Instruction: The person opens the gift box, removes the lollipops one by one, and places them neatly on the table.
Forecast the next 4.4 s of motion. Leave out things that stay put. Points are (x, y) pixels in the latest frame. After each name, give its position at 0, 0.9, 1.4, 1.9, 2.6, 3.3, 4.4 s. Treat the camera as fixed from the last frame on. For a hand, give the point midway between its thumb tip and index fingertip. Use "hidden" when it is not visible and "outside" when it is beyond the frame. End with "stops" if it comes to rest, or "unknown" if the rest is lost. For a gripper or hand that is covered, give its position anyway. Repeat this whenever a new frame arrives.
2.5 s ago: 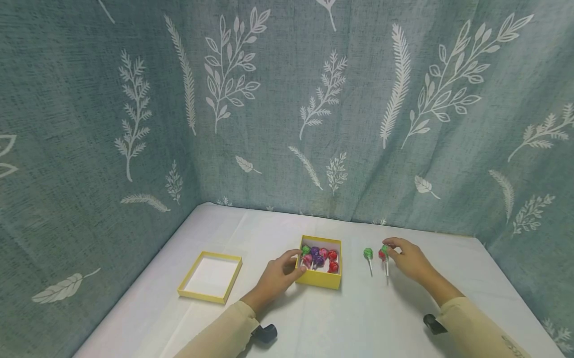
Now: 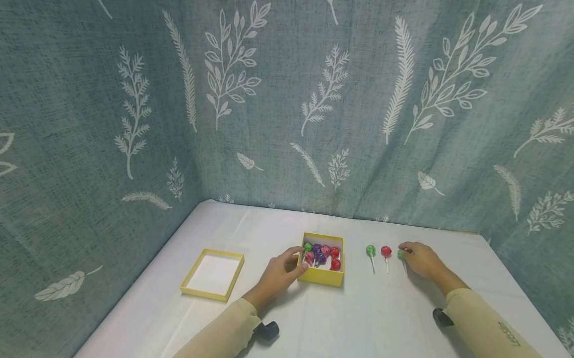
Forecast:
right hand: (393, 250) (393, 252) (396, 248) (383, 249) (346, 244) (323, 248) (315, 260)

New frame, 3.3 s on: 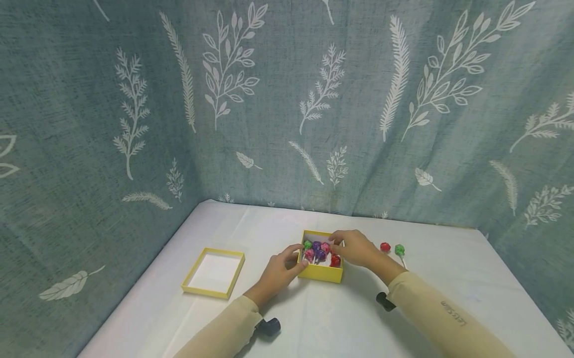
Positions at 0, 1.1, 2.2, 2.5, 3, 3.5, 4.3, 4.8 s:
purple lollipop: (320, 257) hidden hidden (323, 244) (327, 240) (338, 233) (368, 238) (392, 241)
right hand: (322, 244) (314, 256) (312, 248) (312, 242) (316, 238) (328, 230) (358, 234) (382, 237)

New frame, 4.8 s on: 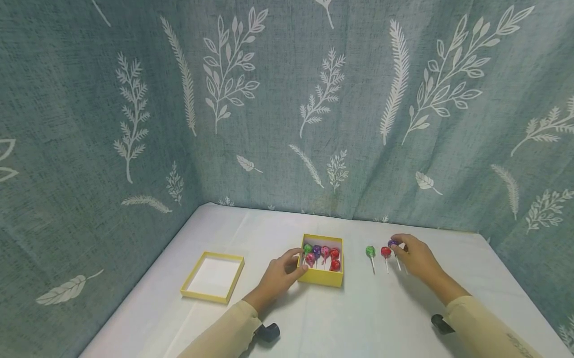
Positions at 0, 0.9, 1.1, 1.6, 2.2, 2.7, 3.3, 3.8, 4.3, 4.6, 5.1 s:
purple lollipop: (393, 245) (416, 250) (417, 253) stops
right hand: (383, 241) (405, 246) (406, 248) (405, 251) (404, 252) (405, 249) (391, 249) (358, 244) (333, 241) (319, 244) (308, 251)

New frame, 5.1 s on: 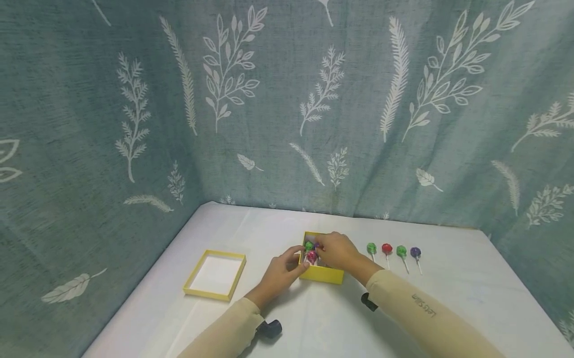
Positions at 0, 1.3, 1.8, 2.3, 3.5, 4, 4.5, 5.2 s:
pink lollipop: (312, 257) (311, 254) (314, 250) (324, 236) (384, 244) (405, 247) (421, 250) (433, 253)
right hand: (309, 249) (304, 259) (306, 250) (314, 234) (373, 242) (394, 245) (412, 246) (424, 250)

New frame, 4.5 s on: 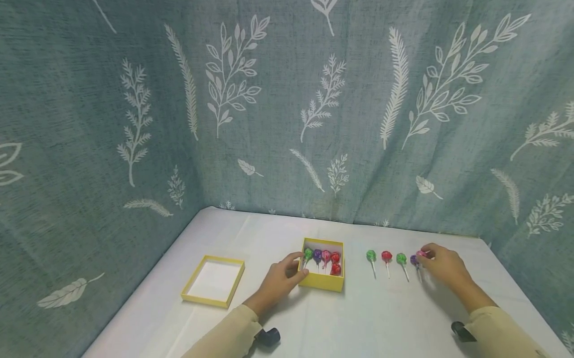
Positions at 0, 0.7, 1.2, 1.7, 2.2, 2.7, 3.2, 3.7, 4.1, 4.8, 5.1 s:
pink lollipop: (421, 257) (433, 260) stops
right hand: (411, 253) (424, 257) (423, 259) (422, 259) (424, 257) (413, 255) (380, 251) (352, 251) (334, 251) (322, 260) (324, 266)

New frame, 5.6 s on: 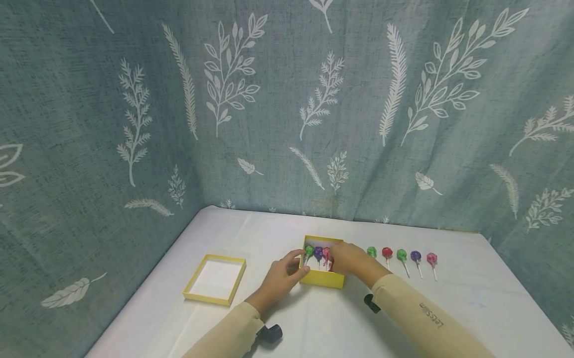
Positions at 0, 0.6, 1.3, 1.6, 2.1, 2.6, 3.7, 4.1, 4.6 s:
red lollipop: hidden hidden (335, 245) (341, 243) (357, 243) (371, 256) (381, 283) stops
right hand: (326, 267) (326, 252) (325, 242) (330, 242) (345, 241) (361, 254) (369, 281) stops

